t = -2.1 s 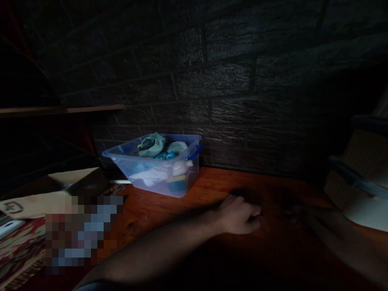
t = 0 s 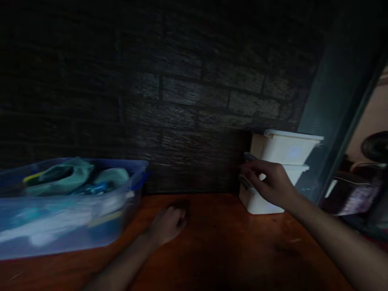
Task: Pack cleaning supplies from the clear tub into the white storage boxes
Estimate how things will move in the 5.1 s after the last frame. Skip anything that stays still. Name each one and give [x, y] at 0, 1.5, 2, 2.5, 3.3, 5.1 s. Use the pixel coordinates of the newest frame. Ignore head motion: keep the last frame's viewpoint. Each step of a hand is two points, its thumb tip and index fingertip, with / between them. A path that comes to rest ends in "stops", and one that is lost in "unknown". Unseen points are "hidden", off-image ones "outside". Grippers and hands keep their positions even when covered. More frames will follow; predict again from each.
white storage box: [284, 150] [284, 148] [286, 143] [274, 144] [244, 147] [213, 180]
grey box lid with handle: [287, 133] [288, 131] [288, 127] [275, 124] [244, 119] [216, 154]
left hand: [184, 218]/[182, 225] [186, 216]/[183, 220] [185, 217]/[182, 221] [196, 207]/[191, 213] [215, 117]/[214, 125] [178, 151]/[177, 157]
right hand: [248, 173]/[241, 172] [302, 137]/[299, 134] [304, 134]/[304, 130] unknown

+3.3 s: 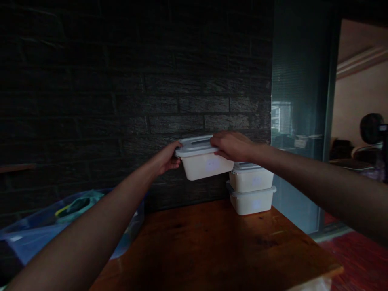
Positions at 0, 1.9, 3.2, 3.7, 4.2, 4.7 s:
white storage box: [207, 163] [190, 192] [194, 226] stops
grey box lid with handle: [203, 144] [189, 172] [193, 203] stops
left hand: [184, 145]/[184, 151] [161, 175]/[160, 180] [167, 214]/[166, 203] [167, 212]/[167, 202] [167, 212]/[167, 202] [161, 213]/[166, 204]
right hand: [217, 152]/[216, 149] [214, 168]/[219, 171] [219, 207]/[217, 193] stops

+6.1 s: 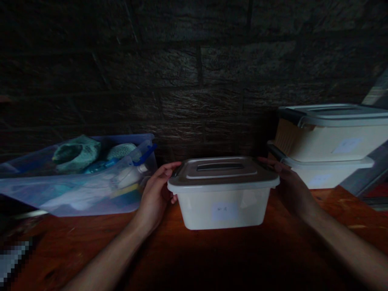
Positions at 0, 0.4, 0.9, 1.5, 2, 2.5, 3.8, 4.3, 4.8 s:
white storage box: [224, 205] [223, 209] [221, 212] [220, 215] [221, 216] [220, 216] [222, 211] [221, 211] [214, 187]
grey box lid with handle: [223, 171] [221, 178] [220, 180] [220, 181] [220, 182] [220, 181] [221, 177] stops
left hand: [174, 171]/[181, 165] [181, 175]/[183, 167] [183, 175]/[186, 172] [182, 177]/[183, 175] [182, 178]/[181, 183] [180, 179]/[178, 184] [180, 183]/[187, 171] [178, 182]/[184, 170] [174, 170]/[178, 166]
right hand: [272, 166]/[259, 161] [266, 173]/[259, 159] [257, 170]/[250, 170] [257, 171]/[249, 169] [261, 171]/[256, 175] [261, 174]/[253, 170] [264, 174]/[264, 188] [263, 173]/[258, 185] [262, 168]/[255, 161]

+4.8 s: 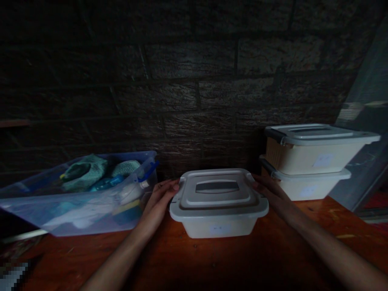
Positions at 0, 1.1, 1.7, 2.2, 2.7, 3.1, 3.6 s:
grey box lid with handle: [218, 191] [224, 178] outside [379, 261] [351, 249] [344, 243] [338, 237]
left hand: [177, 185]/[180, 181] [170, 175]/[173, 182] [270, 239]/[282, 221] outside/[326, 256] outside/[321, 262] [337, 290]/[314, 253] [331, 286]/[315, 248]
right hand: [255, 181]/[249, 175] [287, 168]/[281, 163] outside outside outside outside/[382, 234] outside/[386, 228]

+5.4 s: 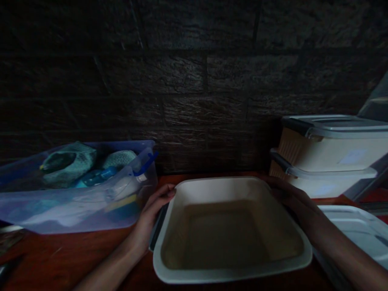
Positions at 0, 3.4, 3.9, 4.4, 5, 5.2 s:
white storage box: [229, 230] [228, 237] stops
green cleaning cloth: [69, 163] [63, 164] [83, 142] [88, 132] [206, 146] [239, 160]
left hand: [174, 191]/[175, 196] [66, 150]/[65, 143] [65, 107]/[50, 106] [18, 100]/[11, 101] [135, 97]/[152, 122] [173, 118]/[181, 132]
right hand: [272, 189]/[260, 177] [232, 155]/[223, 154] [28, 149]/[93, 150] [119, 126]/[130, 131] [245, 126]/[239, 131] [275, 129]/[264, 137]

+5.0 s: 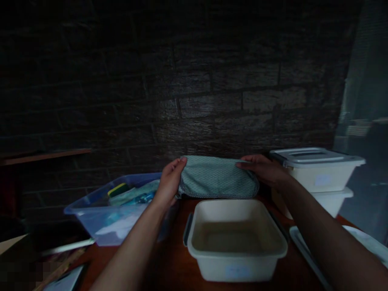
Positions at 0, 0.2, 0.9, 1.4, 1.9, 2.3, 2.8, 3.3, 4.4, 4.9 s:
green cleaning cloth: [218, 177] [236, 184] [234, 191] [224, 201] [237, 201] [243, 189] [246, 184] stops
left hand: [188, 157]/[191, 165] [202, 163]/[204, 169] [209, 168]/[209, 172] [226, 162]/[227, 172] [225, 177]/[223, 177] [208, 173]/[208, 172] [207, 173]/[205, 158] [198, 156]/[202, 158] [199, 157]/[195, 158] [191, 156]/[191, 153]
right hand: [238, 165]/[236, 167] [253, 167]/[251, 170] [255, 174]/[257, 181] [239, 224]/[232, 206] [251, 167]/[246, 171] [265, 155]/[261, 161] [269, 148]/[267, 151] stops

